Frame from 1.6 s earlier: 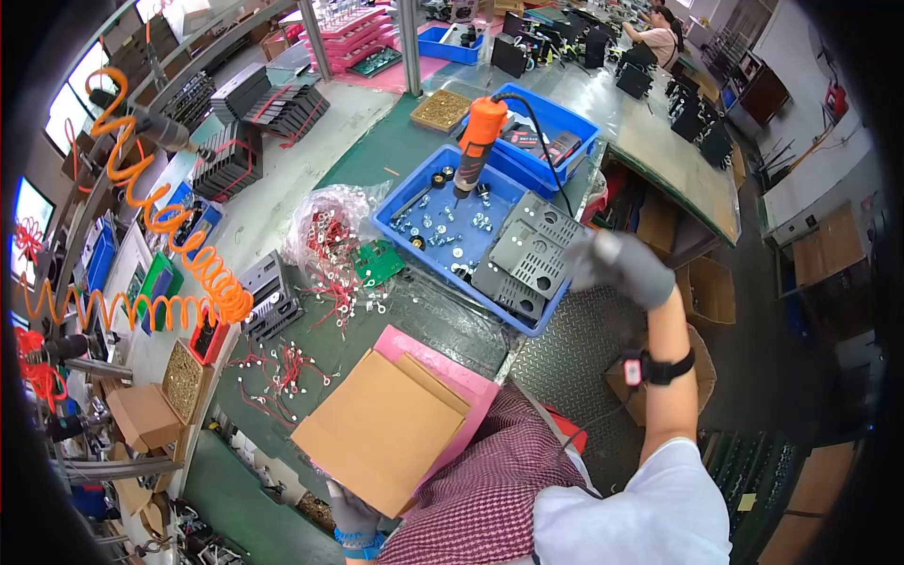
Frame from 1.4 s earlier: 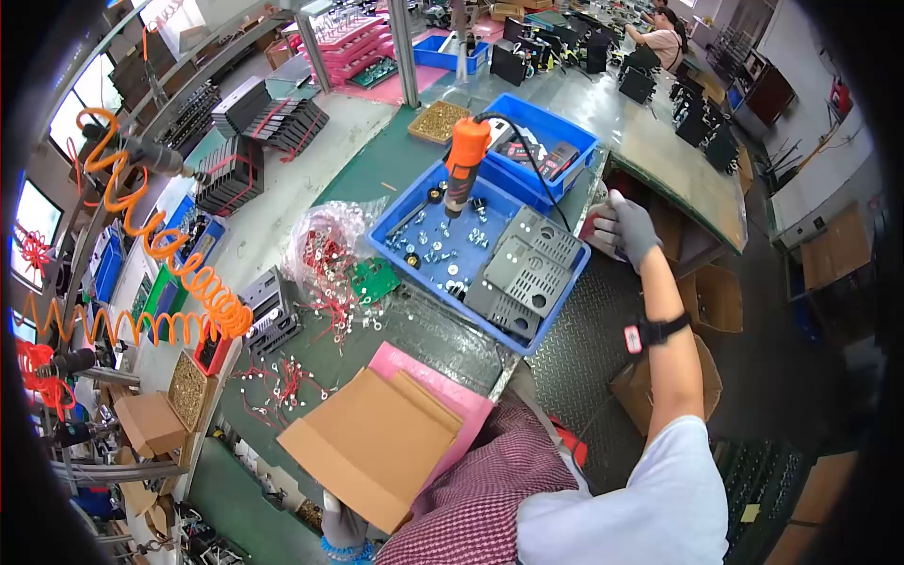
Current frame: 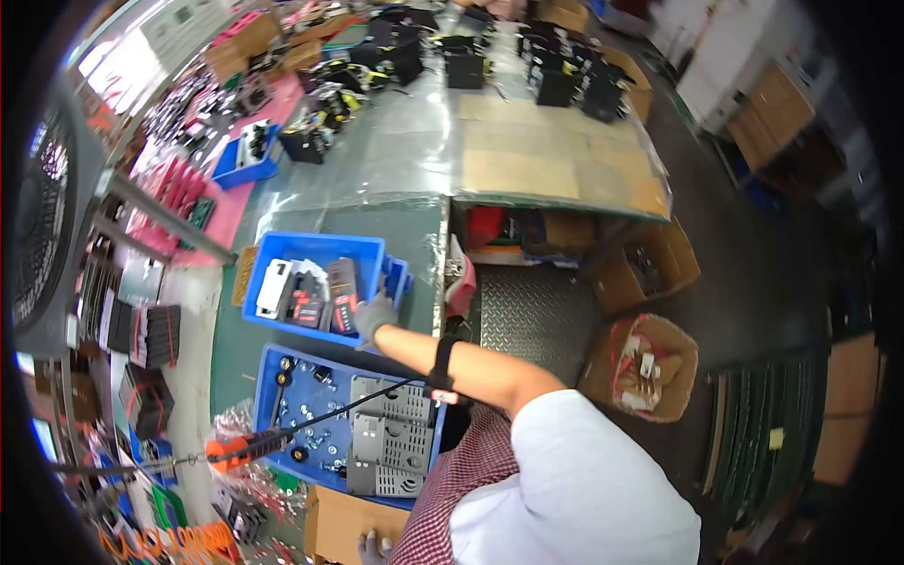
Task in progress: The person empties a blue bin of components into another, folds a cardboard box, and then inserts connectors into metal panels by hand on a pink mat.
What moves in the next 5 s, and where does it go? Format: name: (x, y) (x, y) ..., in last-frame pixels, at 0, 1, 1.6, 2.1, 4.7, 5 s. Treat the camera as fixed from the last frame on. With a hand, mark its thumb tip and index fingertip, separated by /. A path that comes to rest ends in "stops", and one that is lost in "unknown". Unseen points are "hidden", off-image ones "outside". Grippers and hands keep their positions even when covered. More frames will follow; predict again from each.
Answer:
brown cardboard connector box: (353, 530) (352, 519) (357, 556) stops
left hand: (392, 543)/(375, 528) (371, 522)/(361, 514) (417, 531)/(412, 535) (479, 440)/(463, 445) (439, 342)/(450, 355) (341, 337)/(338, 358)
right hand: (360, 309)/(372, 300) (468, 370)/(470, 359) (637, 404)/(636, 407) (560, 239)/(553, 242) (256, 171)/(257, 171) (246, 152)/(252, 155)

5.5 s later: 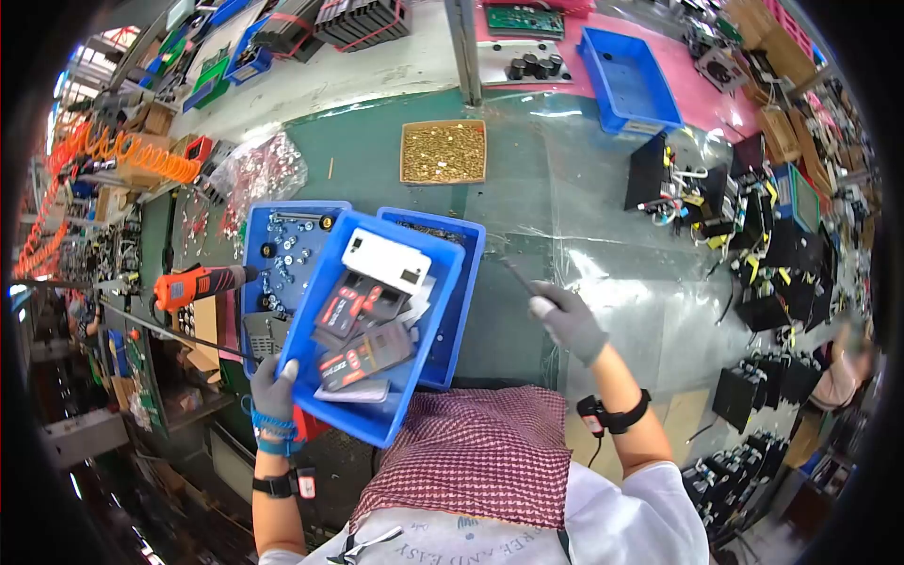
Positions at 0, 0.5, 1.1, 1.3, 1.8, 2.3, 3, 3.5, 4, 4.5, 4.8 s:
blue bin of printed labels: (371, 325) (320, 337) (412, 288) (413, 293) (408, 293) (341, 365) (368, 344) (401, 311) (395, 313) (443, 272) (549, 131)
blue bin of screws and tools: (441, 297) (441, 297) (441, 297) (441, 297) (441, 297) (441, 297) (441, 297) (441, 297) (449, 295) (459, 294) (556, 156)
shallow blue plastic bin: (629, 82) (629, 82) (630, 82) (632, 77) (648, 134) (462, 214) (567, 174) (598, 326) stops
dark metal rod tool: (520, 278) (429, 273) hidden hidden hidden (583, 128) stops
left hand: (292, 363)/(293, 360) (275, 397)/(276, 391) (353, 344)/(350, 342) (355, 349)/(352, 343) (360, 334)/(358, 337) (320, 416)/(326, 413) (331, 389)/(336, 391) (353, 339)/(350, 340) (367, 390)/(387, 371) (386, 361)/(395, 320) (468, 162)/(484, 146)
right hand: (533, 303)/(533, 285) (443, 294)/(444, 266) (632, 99)/(625, 108) (637, 101)/(632, 104) (717, 213)/(725, 194) (590, 287)/(597, 254) (614, 296)/(635, 272) (608, 401)/(613, 396) (484, 243)/(477, 227) (530, 212)/(521, 198) (649, 116)/(640, 109)

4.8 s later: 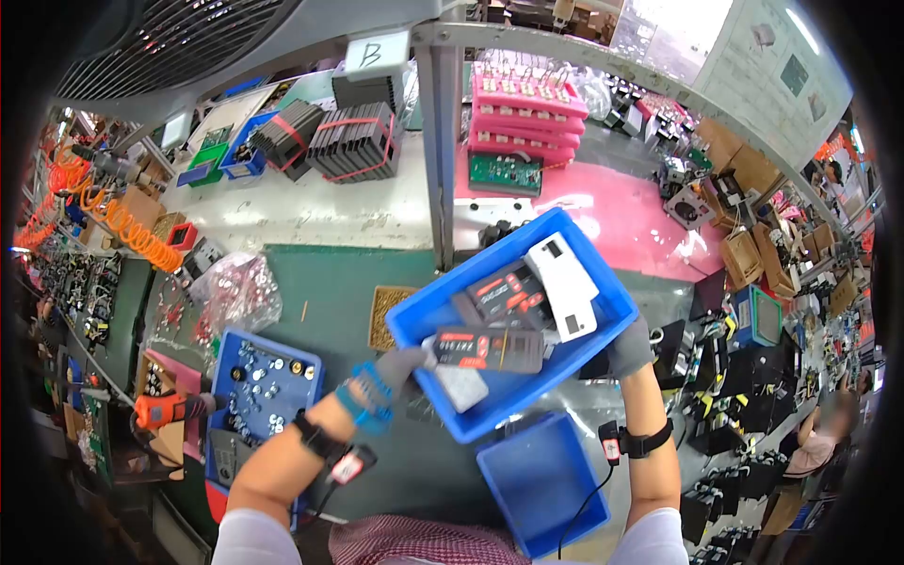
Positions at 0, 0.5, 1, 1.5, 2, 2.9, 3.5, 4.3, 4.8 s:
brown cardboard connector box: (160, 410) (160, 410) (160, 410) (160, 410) (160, 410) (160, 410) (160, 410) (143, 395) (128, 358)
blue bin of printed labels: (511, 322) (530, 276) (424, 386) (371, 466) (354, 458) stops
blue bin of screws and tools: (516, 339) (533, 292) stops
shallow blue plastic bin: (542, 483) (542, 483) (542, 483) (540, 479) (489, 529) (161, 511) (103, 395) (134, 377) (127, 371)
batch of black and brass connectors: (152, 395) (152, 395) (152, 395) (152, 395) (152, 395) (152, 395) (152, 395) (128, 389) (121, 383)
left hand: (431, 363)/(448, 338) (472, 280)/(475, 283) (363, 454)/(371, 427) (346, 508)/(352, 498) (287, 536)/(299, 534) (136, 536)/(143, 525) (104, 430)/(111, 425) (116, 405)/(127, 413) (129, 399)/(142, 407)
right hand: (609, 302)/(602, 293) (605, 298)/(611, 280) (616, 458)/(646, 432) (565, 520)/(569, 515) outside/(523, 557) (148, 500)/(151, 490) (157, 452)/(170, 450) (130, 422)/(142, 416) (105, 391)/(113, 375)

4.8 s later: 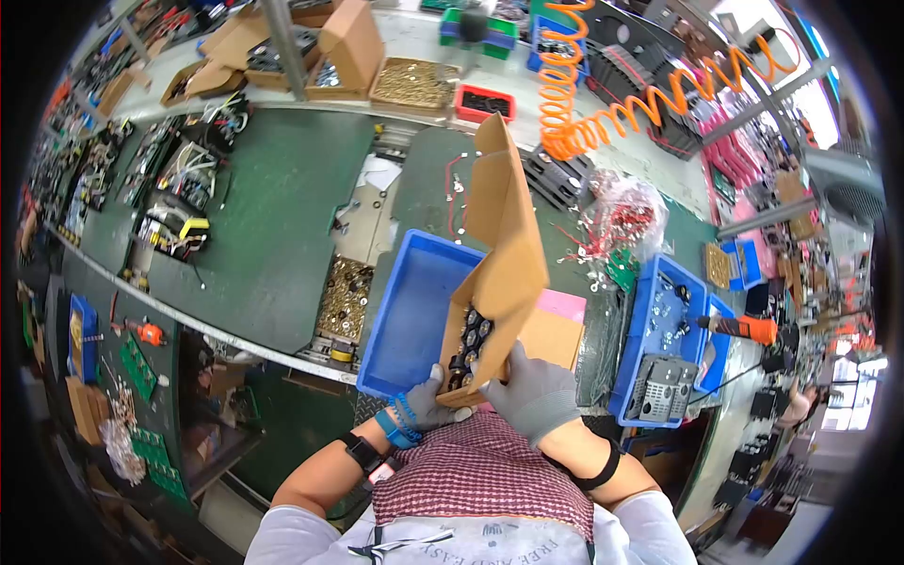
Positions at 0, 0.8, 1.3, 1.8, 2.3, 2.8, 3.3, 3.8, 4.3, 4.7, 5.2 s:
brown cardboard connector box: (492, 290) (352, 300) (394, 309) (632, 394) (640, 512) (673, 536) (574, 557) hidden hidden hidden hidden
brown cardboard connector box: (551, 340) (551, 340) (551, 340) (551, 340) (551, 340) (551, 340) (551, 340) (551, 340) (528, 358) (568, 383) (575, 395)
batch of black and brass connectors: (470, 346) hidden hidden hidden hidden hidden hidden (418, 337) stops
left hand: (444, 372)/(472, 376) (460, 375)/(483, 400) (481, 388)/(505, 396) (538, 436)/(537, 429) (688, 514)/(685, 475) (693, 533)/(701, 534) (677, 496)/(682, 481) (499, 402)/(487, 395) (519, 396)/(501, 375) (532, 408)/(510, 401) (538, 435)/(518, 395)
right hand: (487, 383)/(514, 336) (391, 359)/(431, 310) (472, 356)/(491, 297) (662, 458)/(666, 419) (629, 541)/(621, 536) (628, 549)/(633, 546) outside (622, 464)/(612, 456) (565, 349)/(576, 341) (589, 412)/(574, 405) (594, 421)/(594, 412)

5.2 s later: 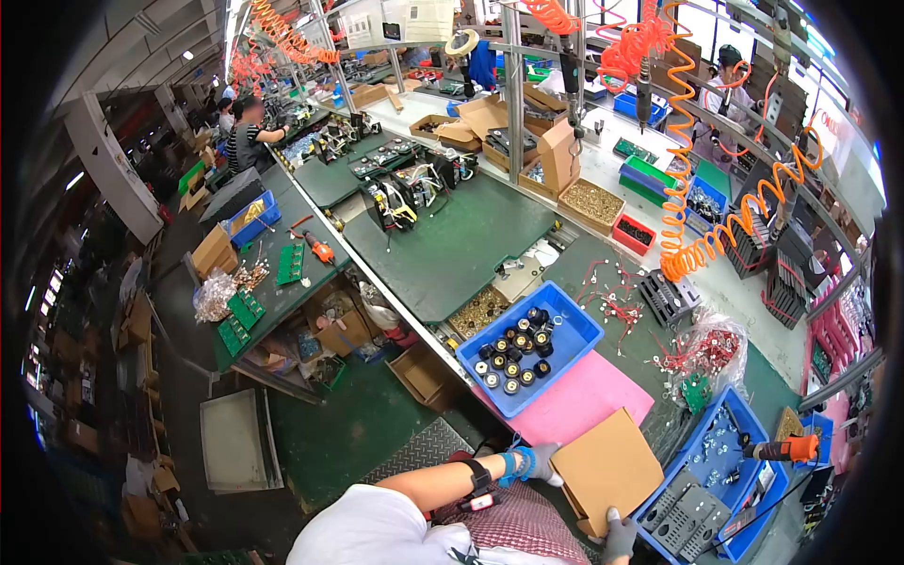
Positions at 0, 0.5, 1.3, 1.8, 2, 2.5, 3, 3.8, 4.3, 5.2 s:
brown cardboard connector box: (607, 472) (604, 445) (669, 284) (506, 293) (508, 307) (578, 278) (683, 428) outside outside hidden
batch of black and brass connectors: hidden (595, 461) (624, 327) hidden hidden hidden hidden hidden hidden hidden
left hand: (557, 483)/(561, 446) (565, 420)/(564, 403) (640, 179)/(637, 182) (484, 260)/(489, 263) (478, 296)/(481, 298) (421, 241)/(428, 243) (654, 365)/(644, 345) outside outside (708, 454)/(708, 456)
right hand: (610, 510)/(614, 508) (629, 434)/(641, 425) (639, 373)/(656, 357) (528, 360)/(560, 327) (528, 362)/(551, 330) (571, 353)/(591, 330) (678, 469)/(724, 460) outside outside (747, 449)/(753, 451)

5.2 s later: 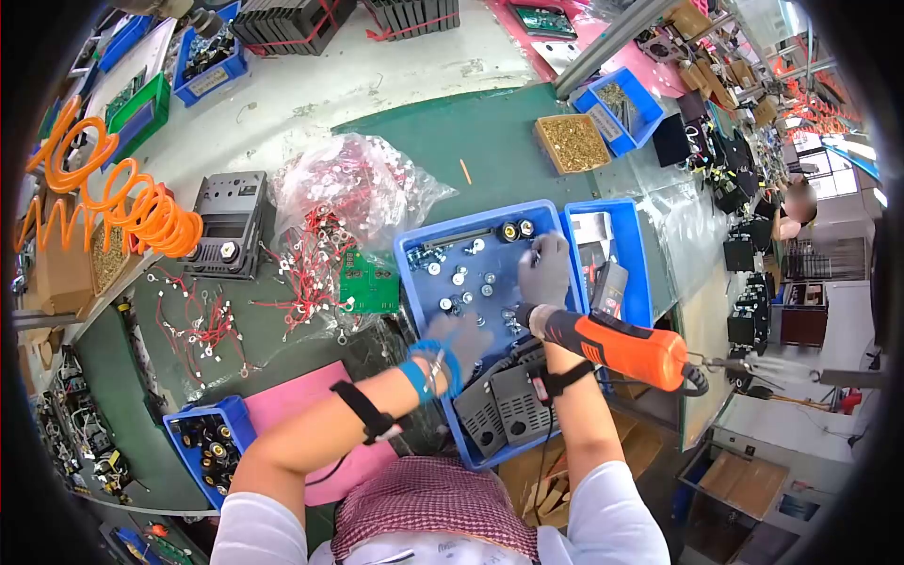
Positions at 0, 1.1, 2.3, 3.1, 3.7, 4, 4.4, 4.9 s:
shallow blue plastic bin: (216, 452) (216, 452) (238, 447) (288, 425) (297, 437) stops
large blue bin of bolts: (492, 328) (492, 328) (492, 328) (493, 329) (498, 330) (511, 332) (503, 330) (503, 330)
stack of gray vented panels: (508, 403) (508, 403) (508, 403) (508, 403) (508, 403) (508, 403) (527, 398) (535, 404)
batch of black and brass connectors: (213, 452) (213, 452) (236, 454) (288, 433) (302, 446) stops
few black and brass connectors: (517, 230) (519, 256) hidden hidden hidden hidden hidden hidden
left hand: (468, 347)/(473, 340) (411, 475)/(400, 460) (218, 485)/(219, 471) (281, 482)/(258, 469) (510, 389)/(494, 355) (502, 387)/(490, 356) (501, 397)/(475, 368) (522, 403)/(510, 381)
right hand: (526, 250)/(538, 244) (498, 262)/(514, 242) (291, 495)/(283, 468) (590, 378)/(593, 364) (584, 374)/(587, 357) (591, 375)/(598, 358) (541, 378)/(542, 332) (562, 392)/(548, 356)

